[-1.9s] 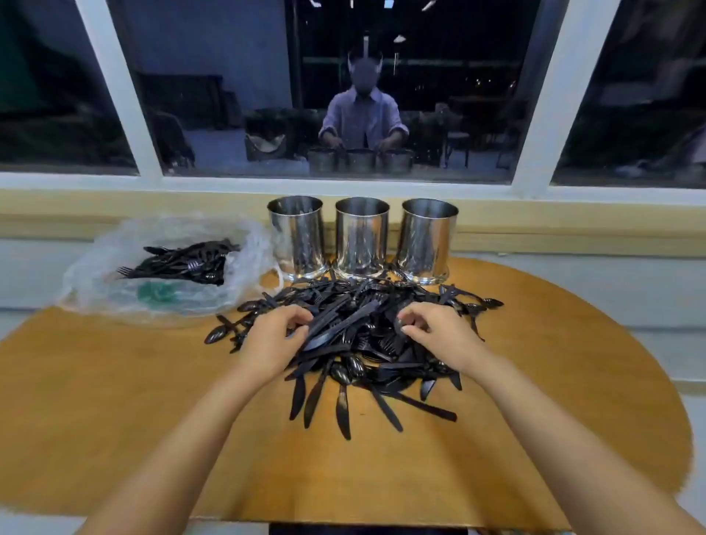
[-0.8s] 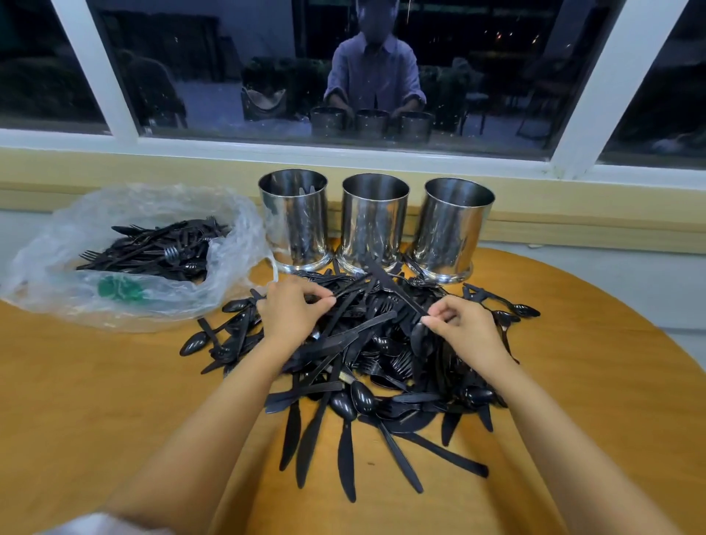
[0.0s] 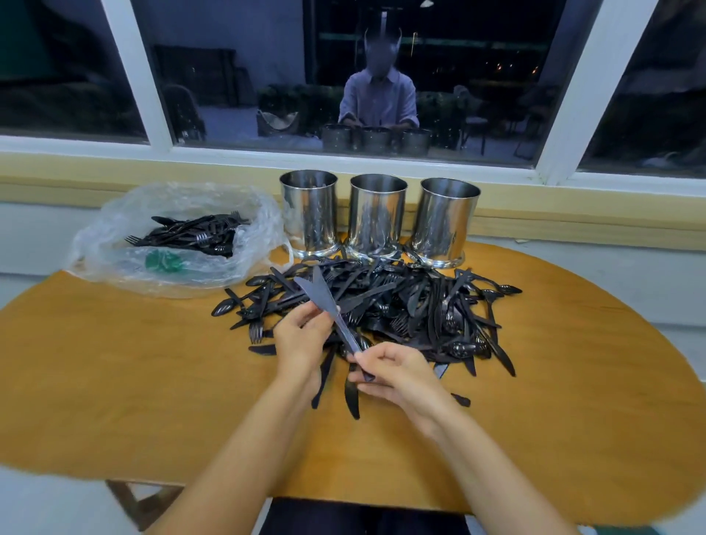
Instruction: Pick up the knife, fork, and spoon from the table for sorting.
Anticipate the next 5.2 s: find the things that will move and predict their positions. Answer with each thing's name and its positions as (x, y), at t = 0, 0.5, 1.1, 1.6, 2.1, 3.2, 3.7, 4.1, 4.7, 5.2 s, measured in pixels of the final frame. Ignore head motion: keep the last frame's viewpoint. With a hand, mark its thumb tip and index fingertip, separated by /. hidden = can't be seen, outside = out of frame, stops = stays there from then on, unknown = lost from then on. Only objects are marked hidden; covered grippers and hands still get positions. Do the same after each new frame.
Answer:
bunch of black plastic cutlery: (329, 314) (298, 347) (273, 355) (282, 355) (237, 366) (242, 355) (242, 354) (255, 345) (246, 352) (270, 337)
black plastic knife: hidden hidden hidden hidden (289, 348) (309, 344) (307, 303) hidden hidden hidden
left hand: (333, 312)/(333, 302) (291, 327)/(315, 328) (274, 344)/(293, 339) (294, 331)/(303, 335) (235, 347)/(255, 346) (238, 336)/(260, 338) (245, 329)/(261, 335) (261, 330)/(276, 326) (240, 332)/(261, 339) (266, 313)/(288, 321)
right hand: (355, 354)/(354, 363) (314, 375)/(325, 373) (384, 283)/(381, 279) (305, 357)/(312, 360) (332, 311)/(325, 306) (328, 335)/(325, 327) (325, 326)/(327, 326) (306, 349)/(307, 355) (360, 287)/(339, 283) (312, 324)/(316, 319)

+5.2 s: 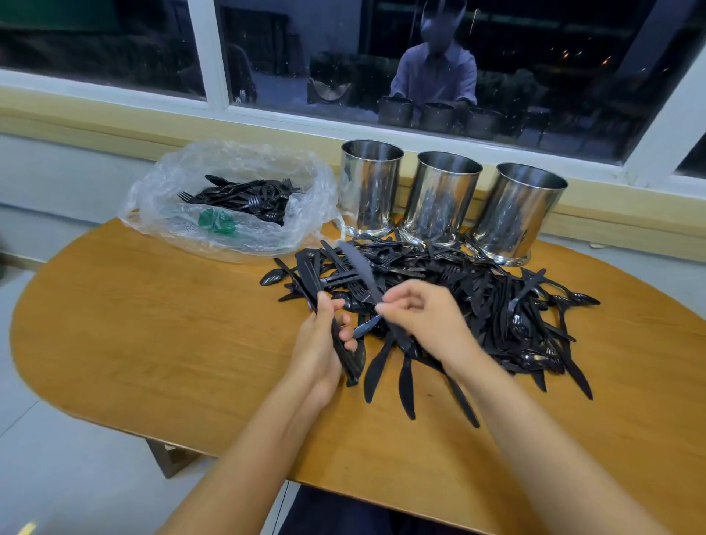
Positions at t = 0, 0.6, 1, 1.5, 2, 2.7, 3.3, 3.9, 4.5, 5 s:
bunch of black plastic cutlery: (328, 317) (349, 281) (332, 297) (311, 313) (302, 316) (336, 312) (338, 307) (405, 273) (436, 283) (398, 274)
left hand: (326, 290)/(347, 302) (362, 300)/(366, 301) (353, 323)/(352, 314) (333, 293)/(330, 310) (319, 297)/(335, 299) (342, 289)/(358, 295) (353, 290)/(370, 292) (411, 249)/(430, 259) (470, 285)/(454, 298) (415, 268)/(420, 273)
right hand: (376, 309)/(381, 304) (333, 265)/(333, 254) (318, 289)/(326, 282) (408, 294)/(399, 288) (409, 280)/(403, 274) (429, 304)/(427, 298) (465, 275)/(459, 270) (429, 267)/(428, 269) (431, 248)/(436, 236) (436, 230)/(436, 216)

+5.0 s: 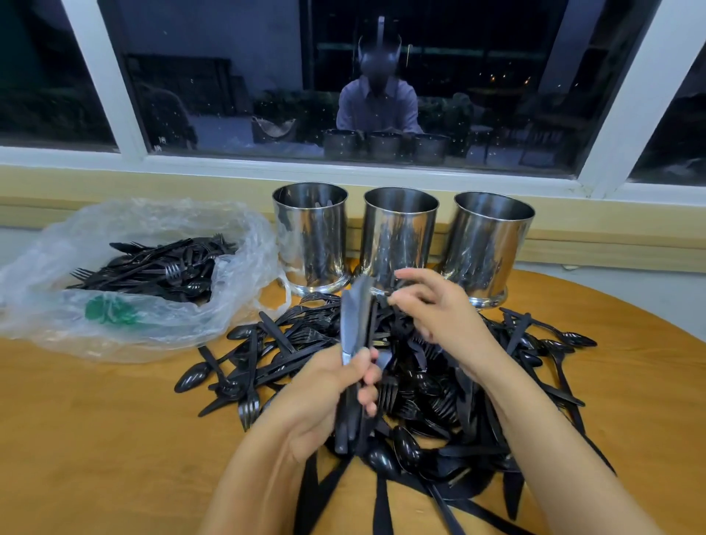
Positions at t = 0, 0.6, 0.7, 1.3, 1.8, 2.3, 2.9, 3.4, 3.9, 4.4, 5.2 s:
bunch of black plastic cutlery: (353, 364) (293, 343) (296, 343) (329, 355) (314, 354) (322, 358) (324, 358) (335, 373) (358, 389) (369, 381) (375, 364)
black plastic spoon: hidden hidden hidden hidden hidden hidden (409, 320) (422, 315) (352, 366) hidden hidden
left hand: (374, 352)/(382, 358) (301, 321)/(312, 322) (304, 321)/(315, 324) (345, 320)/(359, 338) (322, 330)/(335, 331) (329, 334)/(345, 333) (330, 334)/(346, 333) (350, 331)/(366, 342) (401, 353)/(393, 361) (399, 363)/(418, 364) (402, 366)/(412, 362)
right hand: (395, 293)/(392, 274) (375, 273)/(370, 268) (399, 253)/(391, 249) (349, 370)/(340, 362) (445, 313)/(437, 303) (440, 313)/(428, 306) (430, 289)/(423, 283) (434, 262)/(430, 255) (336, 321)/(334, 318) (361, 324)/(358, 322) (372, 313)/(374, 312)

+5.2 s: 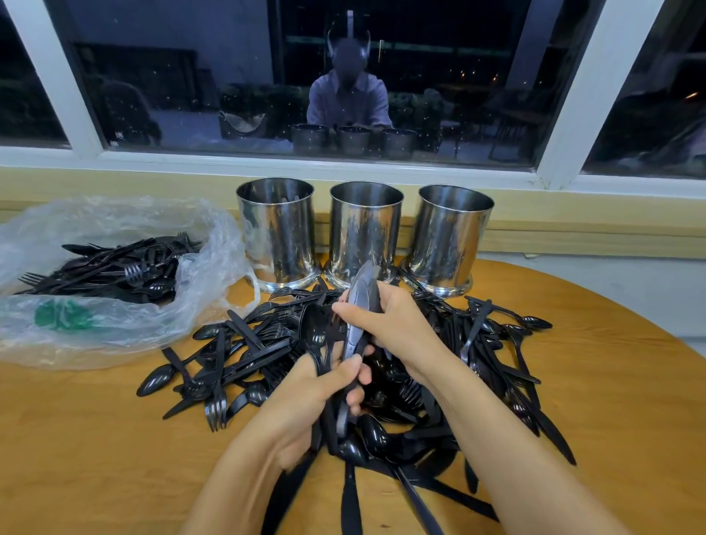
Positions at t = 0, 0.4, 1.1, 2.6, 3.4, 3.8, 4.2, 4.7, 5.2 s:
bunch of black plastic cutlery: (340, 355) (290, 348) (295, 353) (299, 354) (303, 359) (312, 358) (317, 366) (385, 494) outside
black plastic fork: hidden hidden hidden hidden (452, 373) (440, 306) (407, 338) (401, 462) hidden
black plastic knife: (448, 492) (448, 492) (448, 492) (448, 492) (448, 492) (448, 492) (448, 492) (448, 492) (467, 497)
left hand: (365, 355)/(376, 351) (306, 330)/(319, 323) (314, 334)/(325, 328) (318, 333)/(326, 325) (323, 336)/(332, 331) (332, 338)/(345, 345) (340, 340)/(351, 342) (410, 423)/(431, 440) outside
right hand: (336, 305)/(338, 304) (404, 301)/(402, 295) (389, 306)/(376, 304) (378, 401)/(378, 373) (406, 360)/(399, 359) (468, 302)/(463, 297) (442, 321)/(446, 308) (387, 371)/(404, 355) (488, 485)/(476, 486)

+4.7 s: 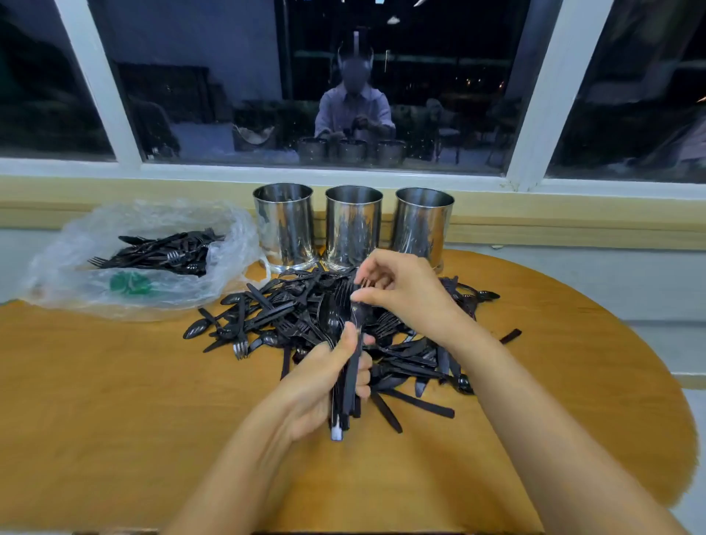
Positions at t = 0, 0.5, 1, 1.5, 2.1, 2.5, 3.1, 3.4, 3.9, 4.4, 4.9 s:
bunch of black plastic cutlery: (345, 364) (282, 413) (278, 442) (298, 436) (258, 430) (273, 428) (269, 428) (238, 422) (254, 427) (255, 423) (262, 424)
black plastic knife: (410, 400) (414, 400) (374, 386) (325, 391) hidden hidden hidden hidden hidden hidden hidden
black plastic spoon: (381, 404) (381, 404) (381, 404) (363, 399) (342, 394) (361, 367) hidden hidden hidden hidden hidden
black plastic knife: (334, 398) (334, 398) (334, 398) (334, 398) (334, 398) (334, 398) (334, 398) (337, 389) (349, 388) (368, 383) (354, 401)
left hand: (358, 320)/(378, 342) (311, 389)/(317, 388) (304, 417)/(306, 422) (316, 398)/(331, 415) (279, 409)/(285, 411) (299, 406)/(304, 412) (291, 385)/(300, 405) (259, 398)/(262, 405) (277, 401)/(281, 405) (283, 399)/(285, 404) (289, 396)/(298, 401)
right hand: (348, 296)/(358, 285) (423, 384)/(416, 386) (403, 416)/(407, 420) (349, 446)/(350, 436) (348, 414)/(349, 402) (374, 390)/(371, 390) (311, 448)/(307, 446) (327, 404)/(340, 380) (353, 404)/(364, 376) (388, 391)/(384, 388) (355, 344)/(345, 336)

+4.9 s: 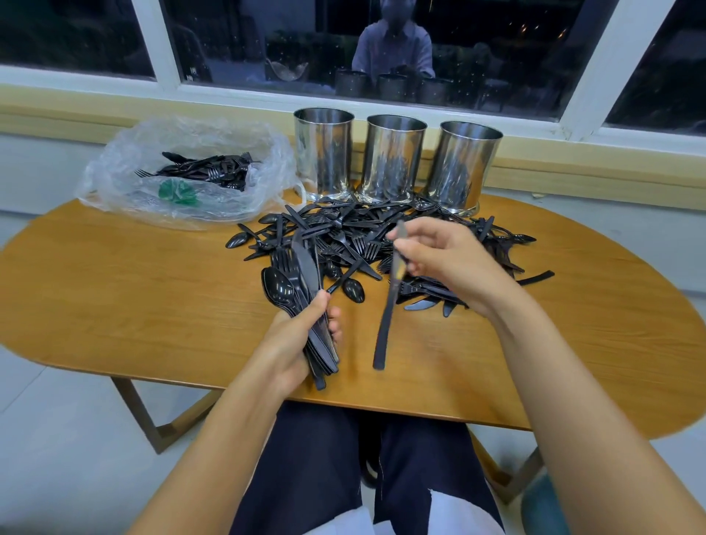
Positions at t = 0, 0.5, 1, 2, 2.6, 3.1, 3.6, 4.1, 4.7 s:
bunch of black plastic cutlery: (304, 311) (260, 300) (248, 313) (265, 310) (232, 307) (234, 311) (294, 306) (261, 300) (285, 267)
black plastic knife: hidden (325, 298) (318, 291) (320, 277) hidden hidden hidden hidden hidden
black plastic knife: hidden (317, 290) (317, 290) hidden (308, 300) (301, 367) (330, 303) hidden hidden
black plastic spoon: hidden hidden hidden hidden (339, 289) (339, 289) (339, 289) (346, 286) (350, 242)
left hand: (329, 290)/(337, 296) (288, 281)/(285, 292) (275, 293)/(273, 301) (290, 295)/(293, 292) (252, 284)/(261, 288) (257, 288)/(264, 294) (328, 299)/(339, 296) (293, 281)/(294, 290) (308, 241)/(310, 265)
right hand: (397, 245)/(387, 238) (350, 268)/(342, 261) (341, 273)/(341, 275) (319, 267)/(317, 264) (297, 326)/(298, 297) (309, 407)/(297, 377) (326, 263)/(330, 267) (342, 299)/(355, 281) (367, 215)/(364, 214)

